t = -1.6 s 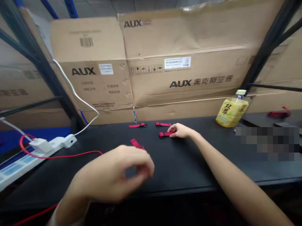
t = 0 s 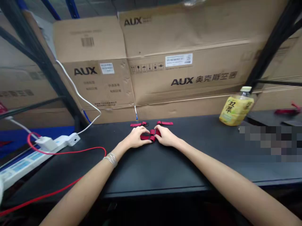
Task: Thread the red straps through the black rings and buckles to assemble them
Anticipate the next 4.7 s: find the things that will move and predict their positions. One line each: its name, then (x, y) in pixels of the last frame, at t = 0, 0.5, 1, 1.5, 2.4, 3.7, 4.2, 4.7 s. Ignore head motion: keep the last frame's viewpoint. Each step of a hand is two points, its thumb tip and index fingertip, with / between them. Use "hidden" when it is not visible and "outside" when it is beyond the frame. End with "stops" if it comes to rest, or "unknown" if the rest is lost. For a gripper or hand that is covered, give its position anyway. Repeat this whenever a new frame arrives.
right hand: (156, 135)/(154, 131) (153, 134)/(156, 134) (153, 135)/(157, 138) (154, 132)/(152, 132) (152, 137)/(149, 139) (153, 144)/(151, 132) (153, 143)/(151, 136) (153, 143)/(151, 136)

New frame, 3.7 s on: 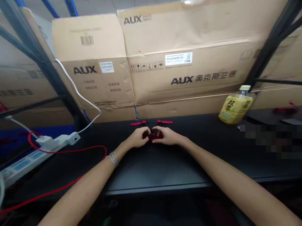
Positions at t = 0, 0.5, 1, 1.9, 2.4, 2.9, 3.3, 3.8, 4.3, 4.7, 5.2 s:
red strap with black ring: (148, 135) (147, 135) (147, 135) (147, 135) (148, 135) (148, 144) (148, 145) (148, 146) (146, 147) stops
right hand: (153, 142)/(152, 130) (153, 141)/(151, 135) (154, 141)/(151, 135) (154, 140)/(151, 133) (155, 136)/(153, 134) (157, 131)/(156, 130) (156, 130)/(155, 129) (155, 130)/(153, 127) (156, 135)/(156, 134) (156, 134)/(155, 133) (156, 131)/(156, 131)

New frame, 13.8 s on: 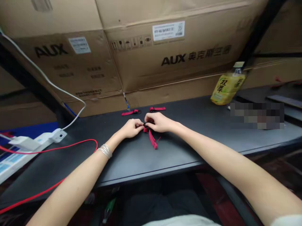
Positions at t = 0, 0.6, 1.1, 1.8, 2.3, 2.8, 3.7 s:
red strap with black buckle: (150, 122) (149, 122) (149, 121) (149, 120) (149, 122) (148, 121) (153, 115)
right hand: (148, 125)/(147, 124) (148, 125)/(147, 124) (148, 125)/(147, 124) (148, 123)/(146, 122) (148, 124)/(146, 123) (149, 119)/(146, 120) (152, 112)/(151, 112)

